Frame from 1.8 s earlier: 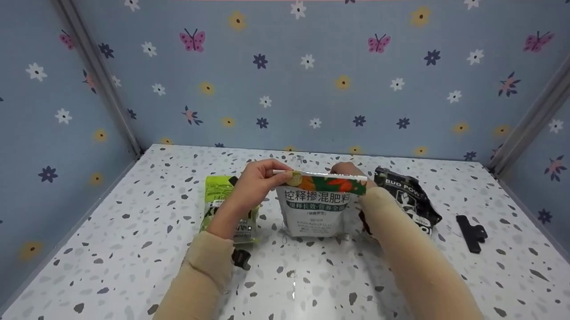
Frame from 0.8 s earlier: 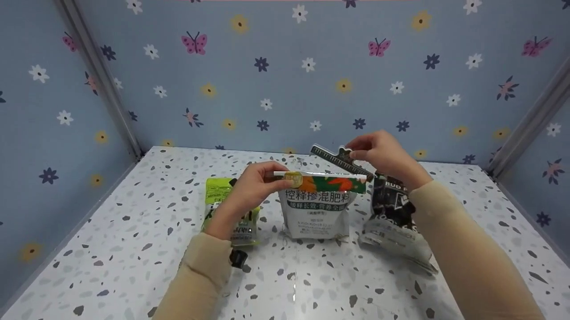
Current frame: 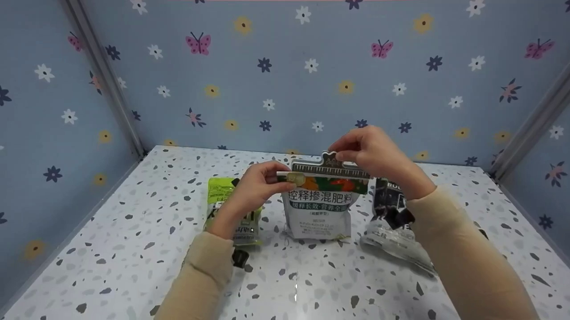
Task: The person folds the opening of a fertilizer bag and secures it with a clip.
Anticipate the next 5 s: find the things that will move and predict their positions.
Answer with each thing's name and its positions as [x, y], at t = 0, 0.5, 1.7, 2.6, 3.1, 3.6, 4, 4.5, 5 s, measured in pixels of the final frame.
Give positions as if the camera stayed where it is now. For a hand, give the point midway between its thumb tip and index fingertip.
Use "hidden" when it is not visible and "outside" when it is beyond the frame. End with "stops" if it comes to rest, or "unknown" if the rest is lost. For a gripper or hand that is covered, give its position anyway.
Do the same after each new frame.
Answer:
white fertilizer bag with green and orange top: [320, 207] [318, 208] [318, 207] [318, 200] [316, 204] [312, 218] stops
long piano-key patterned clip: [330, 169] [318, 178] [322, 173] [321, 162] [319, 165] [313, 184] stops
left hand: [288, 177] [287, 178] [286, 180] [286, 178] [286, 184] [285, 202] [285, 204] [298, 188] [340, 201]
right hand: [327, 152] [318, 162] [340, 163] [333, 184] [331, 192] [326, 208] [326, 211] [357, 192] [415, 196]

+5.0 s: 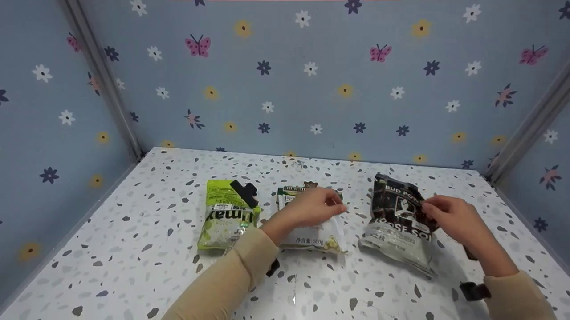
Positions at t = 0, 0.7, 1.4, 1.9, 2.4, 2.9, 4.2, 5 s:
left hand: [338, 203] [374, 222] [371, 217] [370, 194] [367, 181] [364, 185] [369, 183] [370, 184]
right hand: [413, 199] [422, 208] [431, 201] [435, 205] [440, 211] [436, 208] [407, 189] [420, 205]

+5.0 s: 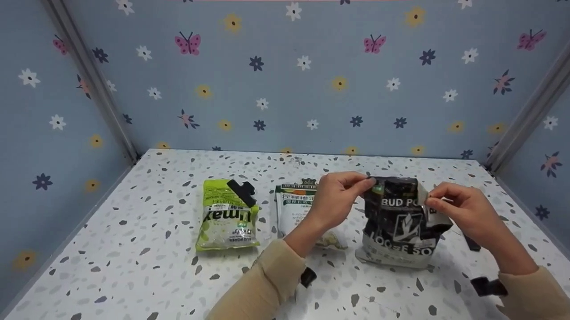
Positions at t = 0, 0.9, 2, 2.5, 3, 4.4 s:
black plastic bag clip: [472, 242] [472, 242] [472, 242] [469, 234] [470, 224] [444, 200]
right hand: [420, 198] [428, 209] [465, 217] [468, 225] [467, 218] [464, 196]

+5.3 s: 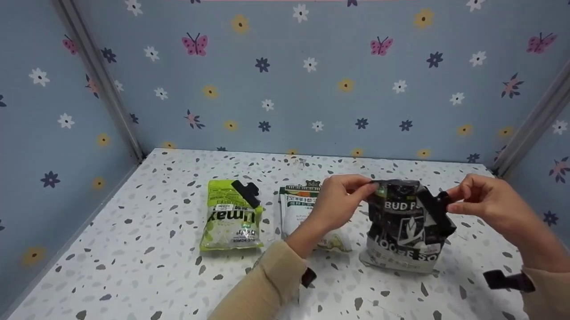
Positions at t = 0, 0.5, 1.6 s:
black Bud Power soil bag: [408, 228] [407, 228] [398, 217]
black plastic bag clip: [437, 209] [437, 208] [417, 189]
left hand: [372, 183] [372, 183] [359, 182]
right hand: [449, 201] [433, 199] [419, 199]

